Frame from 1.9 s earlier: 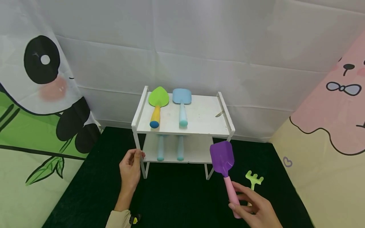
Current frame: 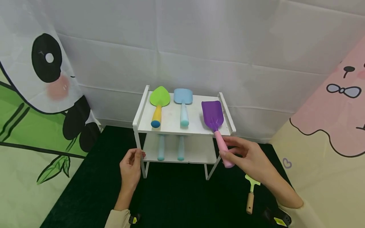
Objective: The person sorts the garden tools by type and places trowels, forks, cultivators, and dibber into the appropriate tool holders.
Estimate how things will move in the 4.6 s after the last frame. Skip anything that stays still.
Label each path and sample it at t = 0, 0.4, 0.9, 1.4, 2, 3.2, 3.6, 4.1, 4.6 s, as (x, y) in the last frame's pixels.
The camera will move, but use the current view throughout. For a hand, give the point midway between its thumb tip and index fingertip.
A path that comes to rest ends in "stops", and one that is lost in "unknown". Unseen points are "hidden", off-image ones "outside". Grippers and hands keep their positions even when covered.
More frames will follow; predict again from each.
purple trowel with pink handle: (216, 130) (216, 124) (212, 118) (210, 114) (206, 108) stops
right hand: (218, 146) (217, 137) (212, 127) (208, 120) (202, 115) (207, 117) (213, 125) (214, 139) (215, 153)

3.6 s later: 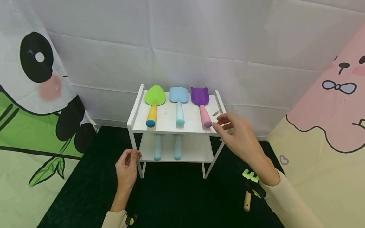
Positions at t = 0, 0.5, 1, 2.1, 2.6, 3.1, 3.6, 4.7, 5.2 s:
right hand: (209, 124) (211, 138) (212, 152) (227, 168) (232, 175) (237, 183) (241, 189) (243, 195) (241, 197)

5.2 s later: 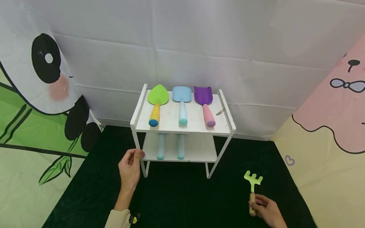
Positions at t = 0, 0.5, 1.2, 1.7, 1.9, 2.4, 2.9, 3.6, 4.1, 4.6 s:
green hand rake with wooden handle: (252, 191) (252, 192) (249, 194) (245, 194) (241, 194) (231, 192) (220, 189) (210, 178) (207, 169) (205, 161)
right hand: (245, 198) (245, 199) (244, 202) (239, 202) (236, 201) (227, 200) (217, 196) (206, 186) (203, 177) (200, 168)

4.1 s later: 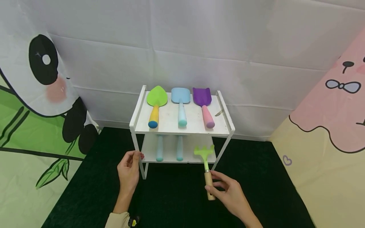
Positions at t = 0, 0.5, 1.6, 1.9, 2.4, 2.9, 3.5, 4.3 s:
green hand rake with wooden handle: (207, 170) (205, 162) (201, 150) (200, 147) (201, 142) (200, 139) stops
right hand: (202, 178) (200, 169) (196, 155) (195, 151) (194, 147) (194, 143) (194, 146) (195, 153)

